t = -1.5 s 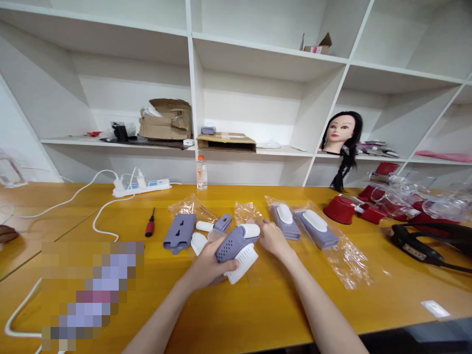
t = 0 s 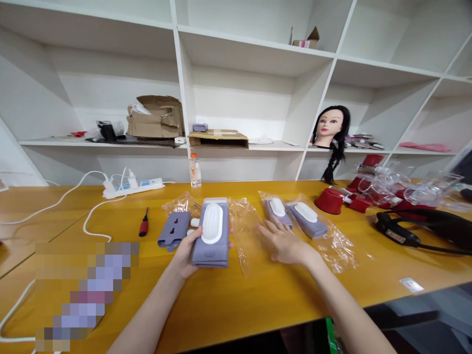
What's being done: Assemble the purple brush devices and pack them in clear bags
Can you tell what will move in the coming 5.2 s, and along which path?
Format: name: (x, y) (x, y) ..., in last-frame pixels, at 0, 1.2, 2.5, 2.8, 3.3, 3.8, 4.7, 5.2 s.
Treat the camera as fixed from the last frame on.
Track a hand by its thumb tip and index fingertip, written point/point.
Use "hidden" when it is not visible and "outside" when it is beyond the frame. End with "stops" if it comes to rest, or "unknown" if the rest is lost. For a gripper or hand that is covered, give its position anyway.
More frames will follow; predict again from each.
purple device with white brush: (212, 233) (233, 269) (236, 279) (239, 276) (228, 260) (229, 257) stops
clear plastic bag: (246, 228) (248, 205) (258, 209) (255, 209) (260, 201) (249, 204) (247, 213) (247, 214)
left hand: (205, 226)/(221, 220) (235, 257)/(233, 242) (234, 287)/(236, 239) (236, 278)/(241, 241) (232, 251)/(230, 234) (229, 246)/(233, 236) (224, 239)/(236, 247) (224, 239)/(236, 246)
right hand: (275, 255)/(258, 225) (257, 228)/(259, 233) (260, 216)/(258, 222) (259, 217)/(256, 220) (252, 226)/(252, 232) (261, 229)/(259, 224) (263, 233)/(256, 230) (257, 249)/(251, 234)

